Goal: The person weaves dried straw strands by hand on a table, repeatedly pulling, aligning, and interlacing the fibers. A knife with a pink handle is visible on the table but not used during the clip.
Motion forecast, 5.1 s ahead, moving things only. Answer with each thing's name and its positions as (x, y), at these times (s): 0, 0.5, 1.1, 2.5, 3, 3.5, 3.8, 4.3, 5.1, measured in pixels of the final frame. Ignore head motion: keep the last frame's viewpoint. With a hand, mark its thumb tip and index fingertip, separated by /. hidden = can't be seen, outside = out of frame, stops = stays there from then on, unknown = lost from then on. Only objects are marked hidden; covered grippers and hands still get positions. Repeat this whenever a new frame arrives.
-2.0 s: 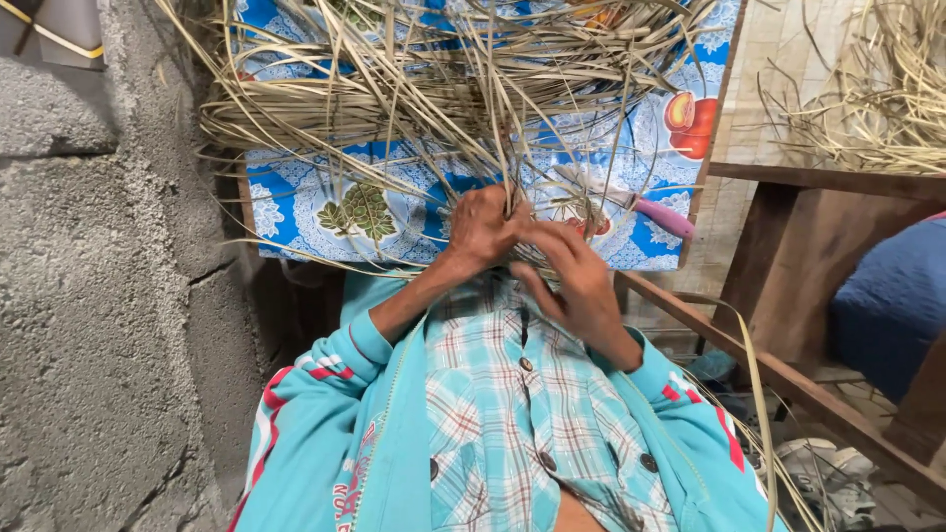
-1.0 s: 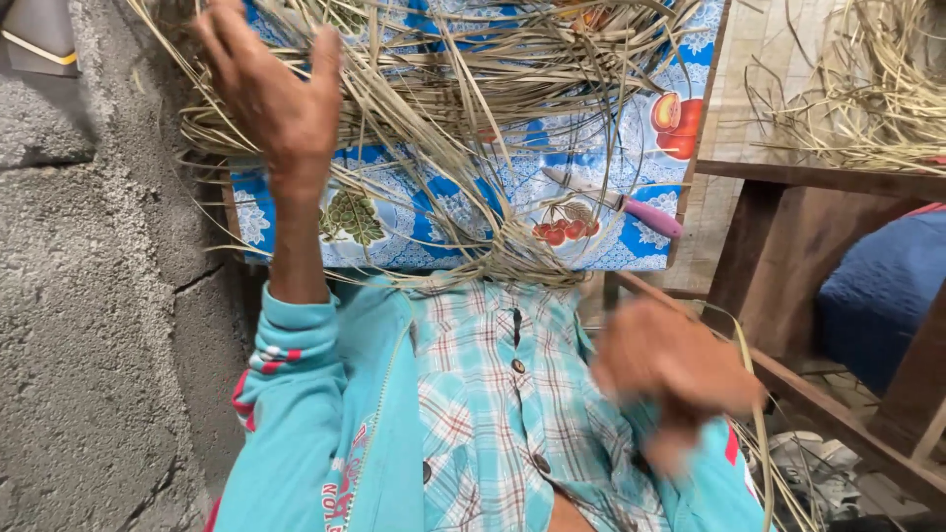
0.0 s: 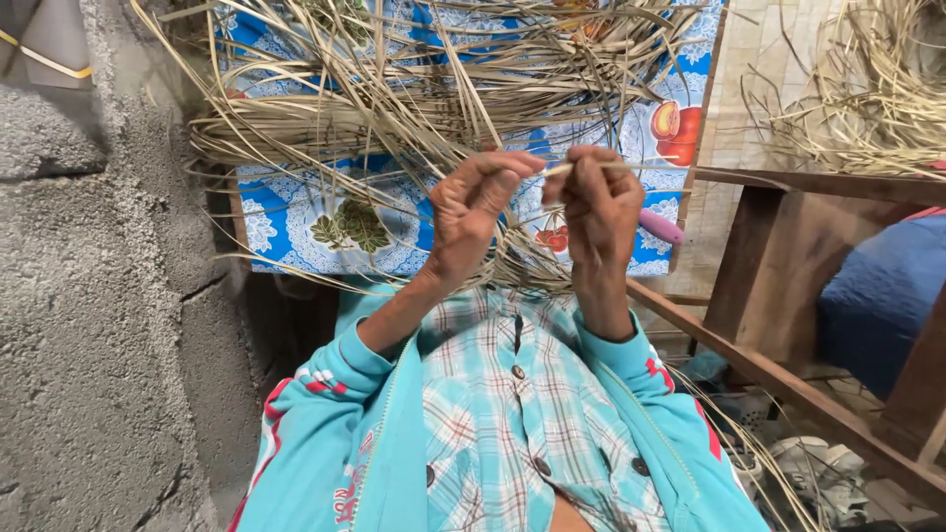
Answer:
long dried straw strand: (550, 171) (532, 193) (525, 208) (593, 212) (604, 188) (177, 265) (559, 247) (574, 209) (579, 237)
left hand: (511, 172)/(532, 171) (475, 173)/(484, 186) (434, 174)/(448, 187) (528, 262)/(545, 258) (351, 188)/(356, 188) (192, 241)/(217, 254) (542, 235)/(554, 234) (474, 221)/(463, 222) (473, 261)/(473, 259)
right hand: (582, 158)/(571, 152) (609, 130)/(609, 122) (671, 139)/(669, 129) (657, 183)/(636, 170) (880, 159)/(863, 145) (678, 153)/(669, 152) (571, 256)/(582, 220) (744, 189)/(722, 209) (658, 172)/(654, 166)

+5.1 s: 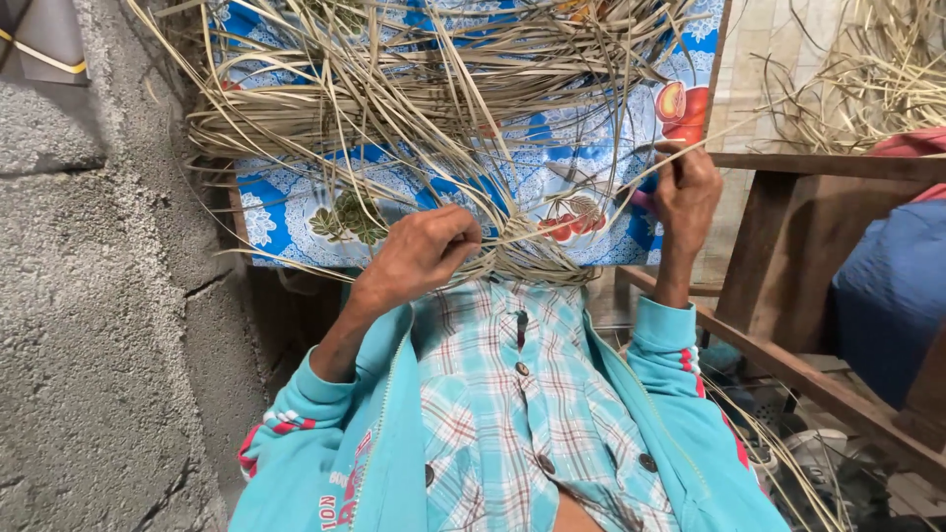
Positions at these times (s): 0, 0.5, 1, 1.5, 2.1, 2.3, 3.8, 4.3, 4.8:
long dried straw strand: (584, 222) (552, 135) (559, 125) (606, 182) (592, 159) (558, 161) (601, 194) (608, 178) (529, 131)
left hand: (474, 245)/(474, 242) (479, 196)/(480, 200) (555, 215)/(562, 218) (601, 201)/(605, 203) (623, 215)/(638, 221) (597, 192)/(616, 199) (449, 216)/(447, 225) (573, 217)/(576, 173) (376, 131)/(384, 135)
right hand: (665, 152)/(661, 146) (654, 162)/(659, 166) (674, 196)/(671, 191) (647, 257)/(643, 244) (686, 310)/(659, 312) (889, 343)/(826, 346) (809, 172)/(795, 171) (598, 191)/(598, 188) (686, 126)/(684, 126)

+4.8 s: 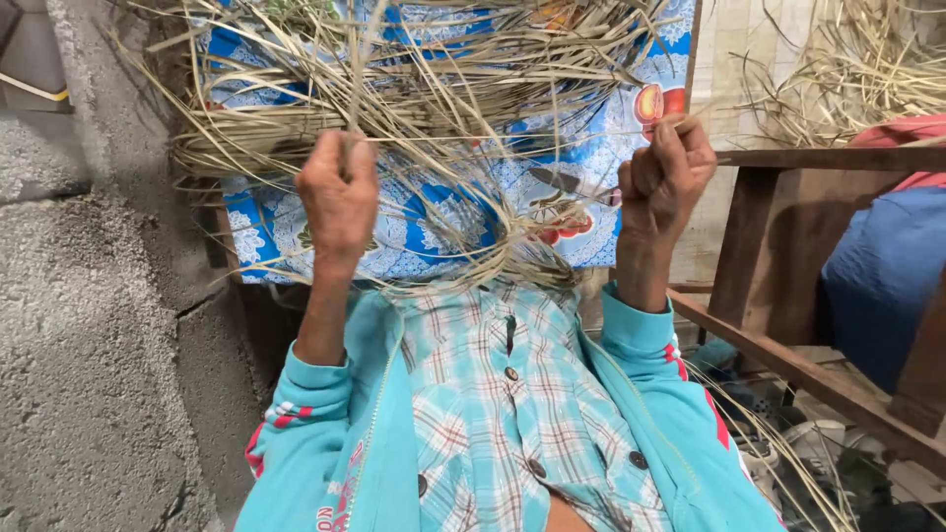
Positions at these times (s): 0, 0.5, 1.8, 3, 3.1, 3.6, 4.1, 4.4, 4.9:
partly woven straw piece with long loose ends: (506, 257) (506, 257) (504, 250) (472, 252) (465, 255) (477, 257) (479, 256) (460, 261) (465, 261)
long dried straw strand: (510, 137) (468, 124) (430, 213) (496, 252) (486, 252) (491, 251) (493, 244) (472, 254) (487, 251)
left hand: (359, 145)/(367, 148) (224, 151)/(229, 156) (463, 185)/(466, 184) (450, 241)/(453, 236) (448, 247)/(449, 243) (461, 255)/(460, 253) (458, 253)/(460, 252) (460, 247)/(461, 250) (460, 244)/(466, 252)
right hand: (664, 126)/(662, 126) (678, 106)/(674, 118) (513, 208)/(501, 206) (483, 250)/(485, 246) (479, 254)/(478, 251) (511, 228)/(513, 224) (530, 225)/(517, 215) (472, 240)/(467, 232) (474, 258)/(483, 254)

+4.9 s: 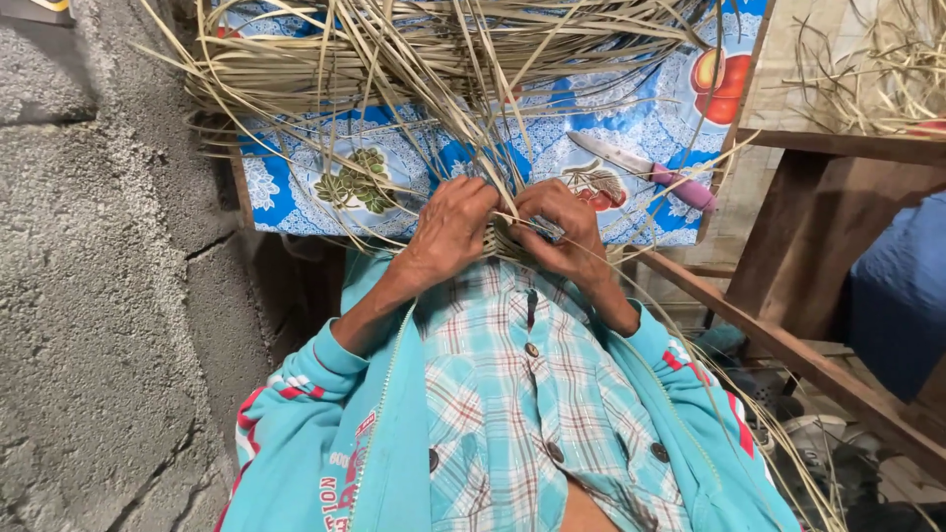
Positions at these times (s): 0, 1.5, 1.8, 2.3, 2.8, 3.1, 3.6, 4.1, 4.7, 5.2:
partly woven straw piece with long loose ends: (503, 232) (513, 228) (518, 226) (518, 226) (527, 232) (521, 229) (515, 226) (524, 228) (533, 229) (522, 229)
long dried straw strand: (517, 220) (558, 213) (562, 213) (564, 209) (560, 229) (556, 208) (552, 192) (557, 198) (570, 218) (563, 206)
left hand: (488, 210)/(493, 218) (499, 211)/(502, 219) (506, 214)/(507, 221) (505, 212)/(508, 217) (513, 227)/(509, 226) (509, 223)/(508, 219) stops
right hand: (505, 226)/(515, 223) (518, 238)/(521, 240) (515, 234)/(517, 244) (524, 236)/(520, 238) (539, 217)/(538, 218) (529, 214)/(524, 208) (518, 230)/(525, 223) (538, 229)/(552, 228) (539, 208)/(536, 203) (523, 211)/(520, 203)

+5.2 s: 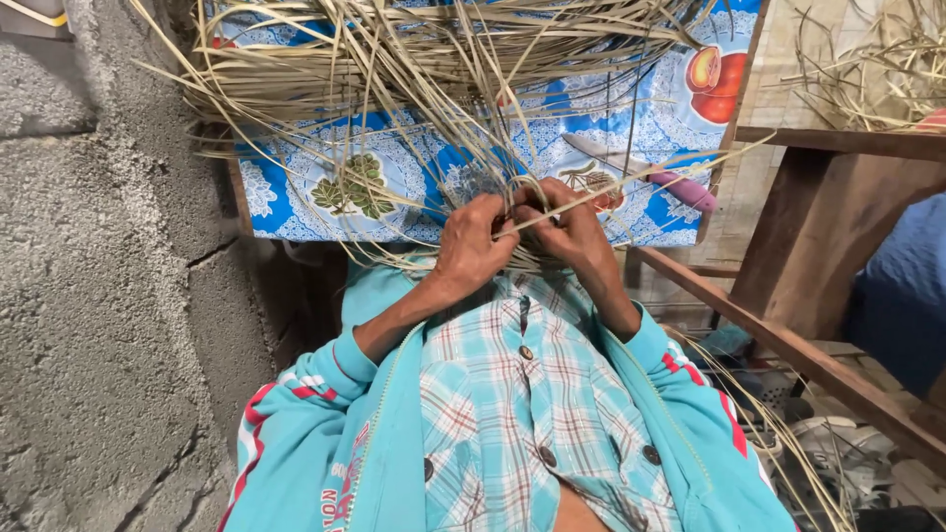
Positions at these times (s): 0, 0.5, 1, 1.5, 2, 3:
partly woven straw piece with long loose ends: (517, 233) (527, 231) (525, 229) (537, 230) (520, 230) (540, 224)
long dried straw strand: (559, 210) (556, 193) (557, 203) (555, 198) (553, 179) (581, 218)
left hand: (506, 223)/(504, 225) (506, 216)/(510, 218) (514, 211)/(511, 220) (514, 223)/(510, 221) (510, 211)/(513, 219) (531, 223)/(522, 218)
right hand: (517, 216)/(514, 207) (533, 233)/(534, 238) (525, 229)/(540, 224) (551, 208)/(548, 205) (518, 224)/(524, 215) (546, 203)/(541, 208)

